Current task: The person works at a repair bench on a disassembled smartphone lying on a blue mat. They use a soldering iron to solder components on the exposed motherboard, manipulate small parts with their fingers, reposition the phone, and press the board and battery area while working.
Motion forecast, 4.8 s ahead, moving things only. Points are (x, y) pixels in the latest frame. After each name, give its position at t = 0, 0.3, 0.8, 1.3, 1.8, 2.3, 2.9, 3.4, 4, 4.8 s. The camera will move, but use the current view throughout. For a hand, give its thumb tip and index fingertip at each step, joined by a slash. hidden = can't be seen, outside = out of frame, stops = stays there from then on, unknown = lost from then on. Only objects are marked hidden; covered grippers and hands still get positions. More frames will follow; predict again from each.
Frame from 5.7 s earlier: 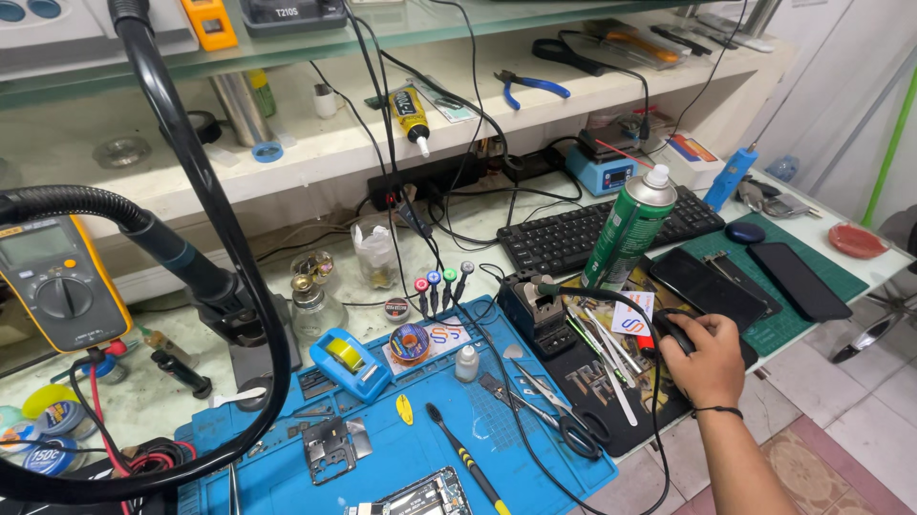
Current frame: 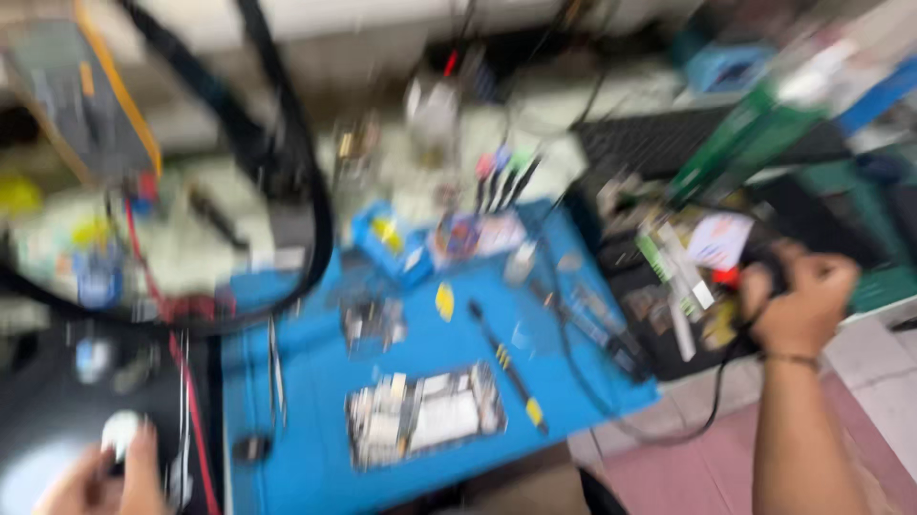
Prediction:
phone motherboard: (384, 413) (384, 413) (384, 413) (449, 403) (453, 453) (444, 463) (451, 488) (470, 462) (476, 492) (468, 501)
small white-capped jar: hidden (113, 409) (177, 498) stops

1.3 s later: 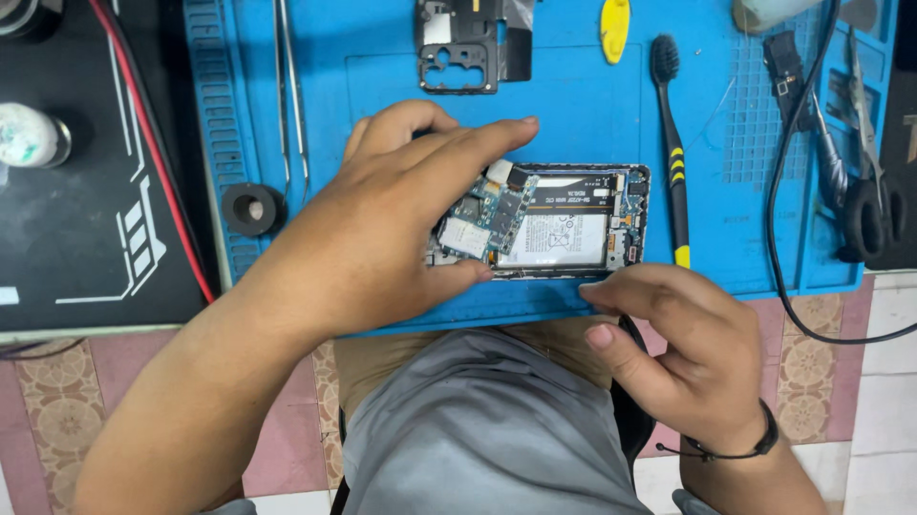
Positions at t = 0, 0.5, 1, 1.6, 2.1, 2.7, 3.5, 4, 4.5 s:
phone motherboard: (487, 215) (486, 286) (467, 290) (469, 320) (512, 311) (522, 363) (511, 377) (478, 349) (422, 326)
left hand: (469, 282)/(516, 135) (466, 339)/(532, 217) (442, 340)/(525, 207) (451, 347)/(571, 241) (473, 365)/(630, 310) (560, 383)/(682, 366) (534, 392)/(671, 380) (483, 425)/(612, 354) (421, 364)/(520, 242)
right hand: (590, 329)/(602, 299) (557, 368)/(564, 320) (558, 382)/(560, 339) (558, 392)/(562, 353) (567, 425)/(599, 400) (561, 445)/(611, 362) (588, 427)/(597, 403) (549, 456)/(554, 403) (578, 402)/(588, 379)

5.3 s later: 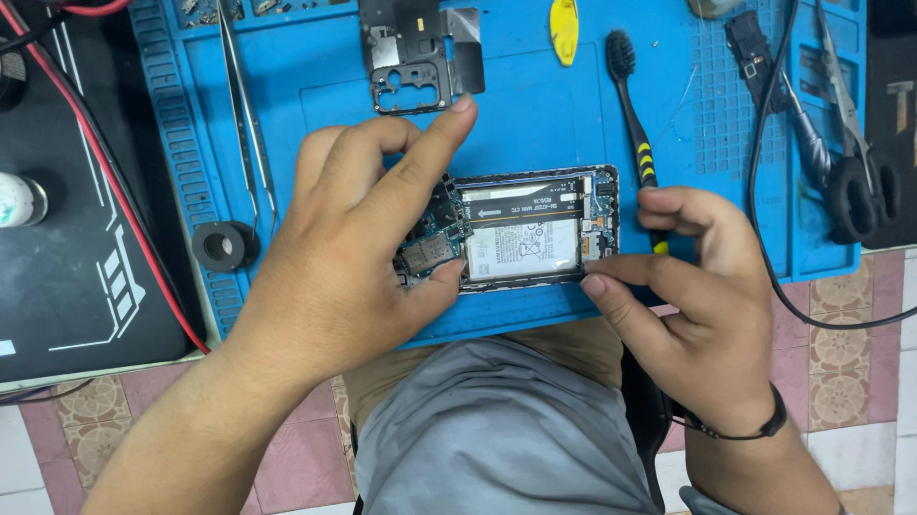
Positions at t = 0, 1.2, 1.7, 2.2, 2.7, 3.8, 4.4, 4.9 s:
phone motherboard: (430, 232) (412, 200) (389, 214) stops
opened smartphone: (487, 232) (483, 229) (462, 233) stops
thin solder wire: hidden (564, 288) (563, 297) (561, 285) (549, 291) (531, 282) (540, 281) (547, 279)
left hand: (452, 272)/(467, 112) (535, 296)/(537, 280) (538, 340)/(556, 293) (539, 326)/(541, 298) (535, 314)/(536, 291) (514, 302)/(511, 284) (537, 318)/(501, 255) (532, 298)/(530, 275)
right hand: (588, 287)/(600, 263) (578, 303)/(593, 272) (564, 324)/(575, 293) (594, 310)/(598, 280) (596, 315)/(614, 259) (557, 316)/(567, 257) (566, 286)/(579, 271) (568, 287)/(577, 273)

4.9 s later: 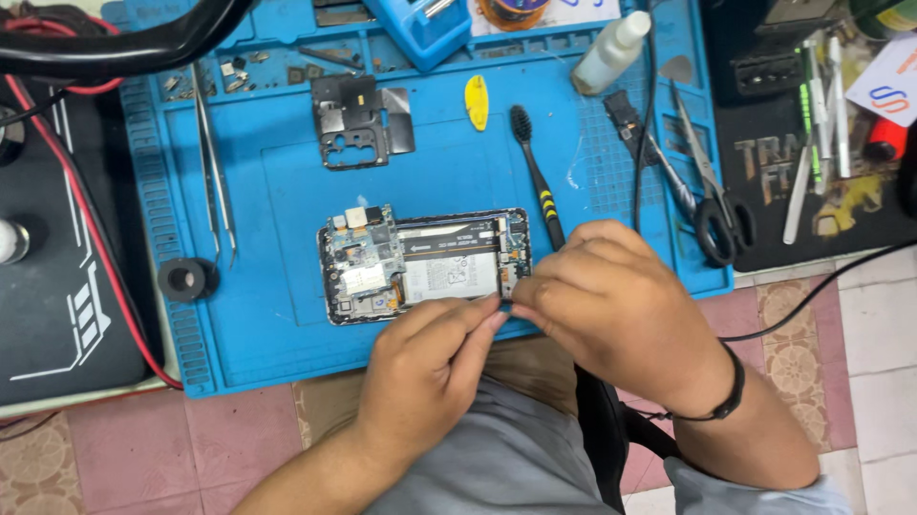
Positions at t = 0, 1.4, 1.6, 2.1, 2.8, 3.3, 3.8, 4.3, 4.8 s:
green-handled soldering iron: hidden hidden hidden (655, 285) (622, 266) (610, 261) (617, 255) (628, 265) (626, 255)
left hand: (495, 320)/(493, 299) (486, 303)/(480, 296) (487, 311)/(481, 303) (489, 316)/(482, 311) (485, 316)/(479, 311) (483, 315)/(473, 309) (491, 309)/(484, 296) (492, 311)/(483, 306) (490, 312)/(480, 309)
right hand: (525, 308)/(532, 294) outside (890, 33)/(888, 31) (613, 271)/(638, 252) (583, 261)/(607, 246) (573, 255)/(595, 241) (582, 249)/(601, 232) (593, 255)/(617, 240) (587, 243)/(611, 232)

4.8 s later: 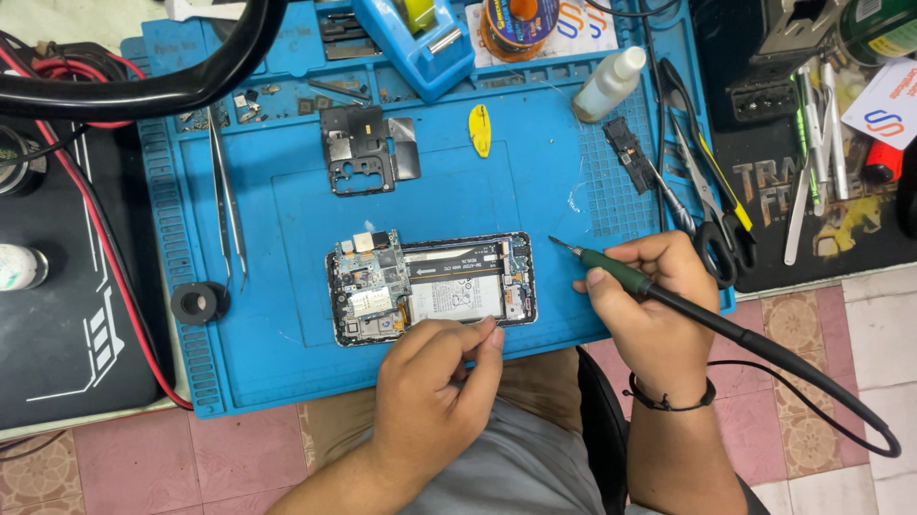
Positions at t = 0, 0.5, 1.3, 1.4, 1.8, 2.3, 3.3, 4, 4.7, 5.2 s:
green-handled soldering iron: (633, 280) (638, 281) (600, 351) (597, 352) (601, 367) (605, 381) (683, 372) (686, 384) stops
thin solder wire: hidden hidden (514, 345) (515, 348) (530, 366) (528, 369) (525, 377) (541, 387) (546, 386) (552, 388)
left hand: (499, 338)/(489, 335) (502, 338)/(493, 329) (506, 361)/(504, 341) (509, 363)/(505, 339) (519, 387)/(518, 356) (528, 410)/(515, 351) (512, 391)/(502, 380) (530, 404)/(518, 383) (531, 406)/(523, 384) (536, 409)/(528, 387)
right hand: (594, 268)/(618, 257) (604, 271)/(626, 259) (533, 355)/(569, 310) (529, 350)/(562, 311) (540, 364)/(574, 336) (545, 382)/(578, 348) (684, 379)/(657, 348) (683, 394)/(669, 356) (682, 399)/(668, 360) (685, 400)/(673, 362)

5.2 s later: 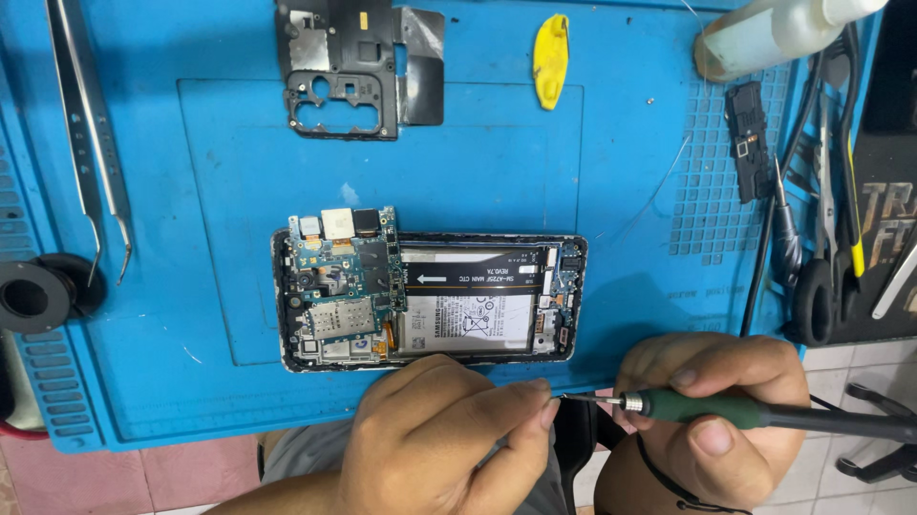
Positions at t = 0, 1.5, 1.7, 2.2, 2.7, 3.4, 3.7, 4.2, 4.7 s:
green-handled soldering iron: (714, 411) outside outside outside (696, 364) (689, 367) (780, 361) (697, 437) (652, 469)
thin solder wire: (560, 396) hidden hidden hidden hidden (559, 377) hidden hidden hidden
left hand: (535, 414)/(533, 393) (514, 373)/(506, 356) (505, 350)/(497, 334) (507, 361)/(496, 336) (521, 374)/(541, 349) (521, 405)/(544, 376) (517, 341)/(529, 310) (527, 350)/(525, 317) (536, 333)/(528, 334)
right hand: (712, 429)/(701, 377) outside outside outside (554, 401)/(677, 361) (578, 370)/(683, 379) (788, 420)/(809, 358) (663, 421)/(704, 385) (664, 438)/(636, 419)

